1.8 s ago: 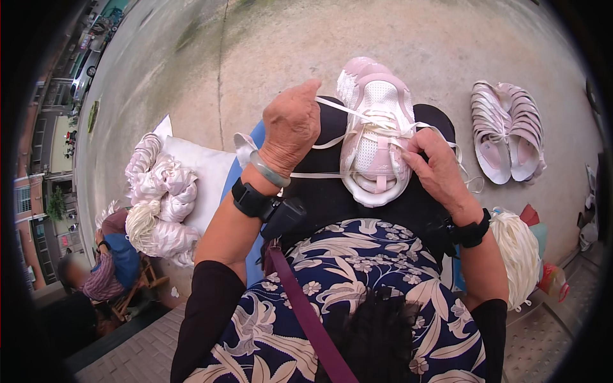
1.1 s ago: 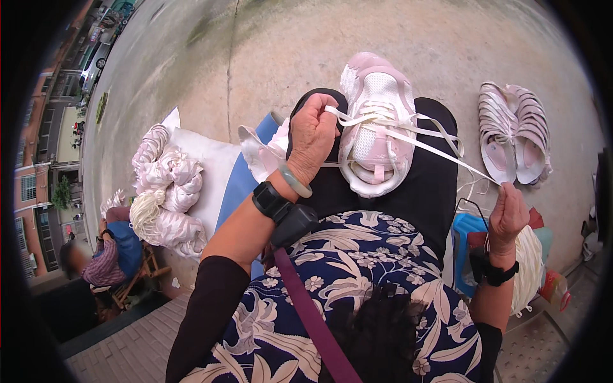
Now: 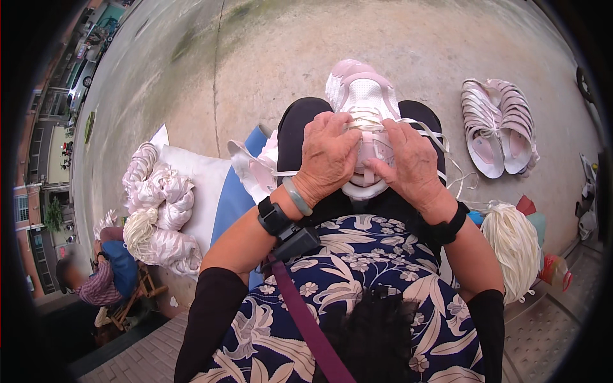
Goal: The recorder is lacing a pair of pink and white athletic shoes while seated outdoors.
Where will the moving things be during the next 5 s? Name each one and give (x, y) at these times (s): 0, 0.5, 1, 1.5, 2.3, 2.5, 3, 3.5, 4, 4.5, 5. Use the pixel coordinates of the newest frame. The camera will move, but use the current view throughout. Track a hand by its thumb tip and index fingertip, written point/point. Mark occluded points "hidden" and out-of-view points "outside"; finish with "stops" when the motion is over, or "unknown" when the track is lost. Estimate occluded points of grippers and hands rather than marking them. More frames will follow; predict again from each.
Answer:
pink and white sneaker upper: (367, 135) (370, 136) (365, 136) (366, 139) (371, 148) (369, 149) (370, 144) (368, 144) (367, 144) (371, 135) (368, 131)
white flat shoelace: (368, 121) (376, 122) (369, 122) (368, 123) (371, 131) (370, 131) (372, 129) (370, 129) (368, 129) (376, 122) (389, 128)
left hand: (355, 143)/(361, 133) (366, 136)/(369, 128) (331, 175)/(330, 154) (324, 184)/(320, 182) (345, 209)/(335, 200) (349, 212)/(335, 209) (351, 205)/(342, 205) (329, 215)/(331, 199) (348, 165)/(338, 151) (346, 147)/(341, 147) (379, 133)/(377, 131)
right hand: (377, 161)/(385, 126) (384, 170)/(389, 127) (384, 169)/(375, 152) (384, 182)/(387, 173) (382, 211)/(391, 193) (379, 210)/(385, 192) (389, 199)/(393, 190) (408, 208)/(401, 195) (379, 174)/(395, 138) (396, 156)/(403, 124) (394, 155)/(395, 123)

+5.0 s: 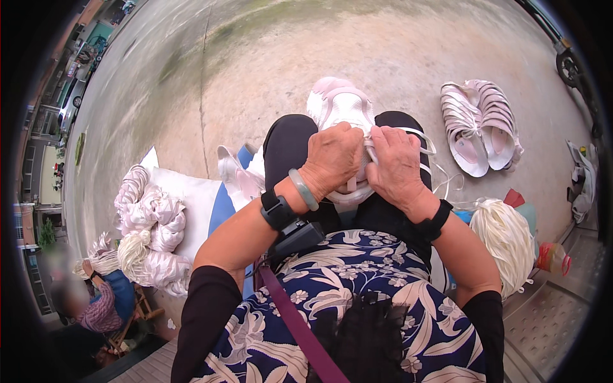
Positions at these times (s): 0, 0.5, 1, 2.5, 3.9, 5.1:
white flat shoelace: (368, 137) (366, 136) (370, 136) (352, 137) (331, 144) (361, 142)
left hand: (359, 142)/(357, 141) (360, 147)/(353, 148) (366, 145)/(362, 148) (330, 150)/(328, 143) (323, 149)/(319, 145) (368, 182)/(358, 175)
right hand: (375, 162)/(374, 131) (375, 165)/(375, 134) (381, 163)/(374, 138) (376, 138)/(375, 131) (336, 135)/(325, 142) (464, 110)/(456, 108)

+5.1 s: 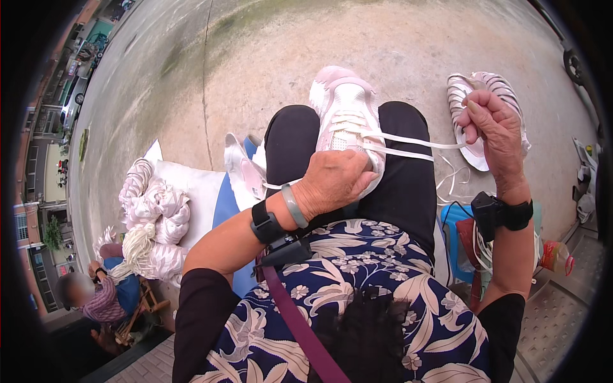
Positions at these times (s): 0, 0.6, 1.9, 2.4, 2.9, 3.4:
white flat shoelace: (362, 136) (349, 126) stops
left hand: (369, 176)/(359, 169) (341, 181)/(340, 177) (334, 175)/(333, 170) (335, 174)/(333, 173) (331, 168)/(337, 154) (340, 149)/(341, 139)
right hand: (470, 104)/(461, 102) (365, 165)/(364, 160) (363, 145)/(363, 141) (355, 146)/(358, 142) (368, 151)/(366, 143) (363, 147)/(361, 144)

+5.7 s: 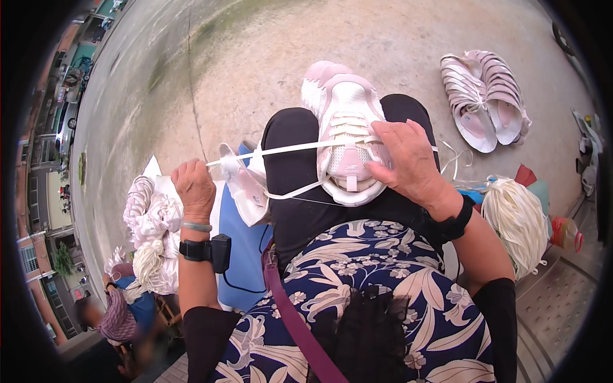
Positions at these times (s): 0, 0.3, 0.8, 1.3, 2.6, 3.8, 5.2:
pink and white sneaker upper: (351, 139) (364, 137) (359, 141) (356, 141) stops
white flat shoelace: (349, 137) (363, 135) (358, 139) (355, 139) (357, 138) (358, 137) (343, 129)
left hand: (203, 169)/(204, 170) (207, 172)/(208, 172) (191, 164)/(191, 164) (174, 177)/(175, 184) (323, 131)/(323, 137) (324, 138)/(326, 143) (333, 156)/(337, 141)
right hand: (373, 164)/(375, 128) (389, 162)/(387, 131) (397, 159)/(401, 148) (466, 160)/(467, 156) (399, 150)/(397, 163) (384, 152)/(390, 150) (343, 151)/(346, 148)

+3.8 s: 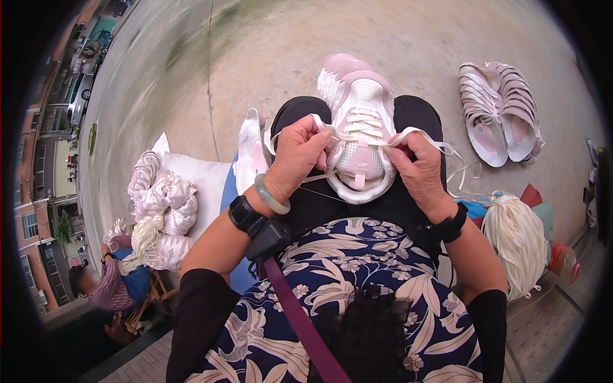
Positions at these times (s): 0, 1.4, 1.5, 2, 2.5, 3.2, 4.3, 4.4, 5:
white flat shoelace: (363, 133) (349, 123) (350, 123) (368, 132) (362, 133) (375, 137) (361, 141) stops
left hand: (328, 130)/(330, 135) (335, 149)/(341, 134) (336, 148)/(342, 132) (343, 153)/(343, 136) (329, 125)/(330, 107) (358, 133)/(359, 129) (225, 160)/(225, 162) (207, 172)/(208, 173) (297, 145)/(298, 127)
right hand: (388, 151)/(394, 150) (346, 145)/(350, 143) (347, 145)/(348, 143) (471, 215)/(472, 215) (418, 184)/(423, 175) (377, 164)/(390, 142) (391, 165)/(391, 146) (388, 164)/(388, 146) (403, 138)/(398, 138)

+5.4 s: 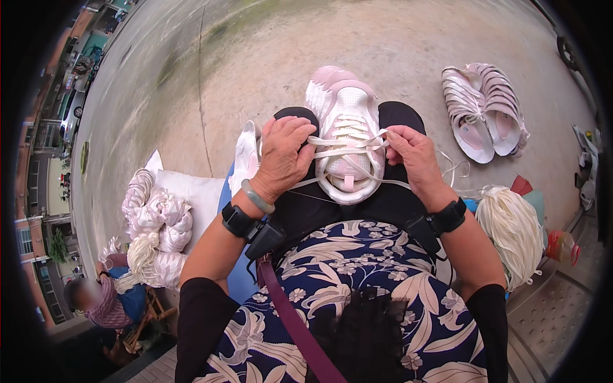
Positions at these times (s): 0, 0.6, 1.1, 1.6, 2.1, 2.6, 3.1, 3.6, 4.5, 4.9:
left hand: (310, 146)/(313, 129) (308, 146)/(307, 127) (292, 149)/(297, 137) (244, 166)/(239, 168) (289, 152)/(290, 164) (320, 160)/(320, 176) (360, 181)/(360, 193) (352, 177)/(353, 191) (323, 145)/(327, 148) (327, 141)/(330, 143)
right hand: (388, 134)/(381, 135) (393, 147)/(390, 151) (428, 174)/(425, 165) (451, 186)/(451, 183) (405, 169)/(402, 177) (411, 145)/(406, 145) (390, 152)/(383, 153) (380, 157)/(379, 158) (340, 167)/(337, 172) (342, 162)/(339, 164)

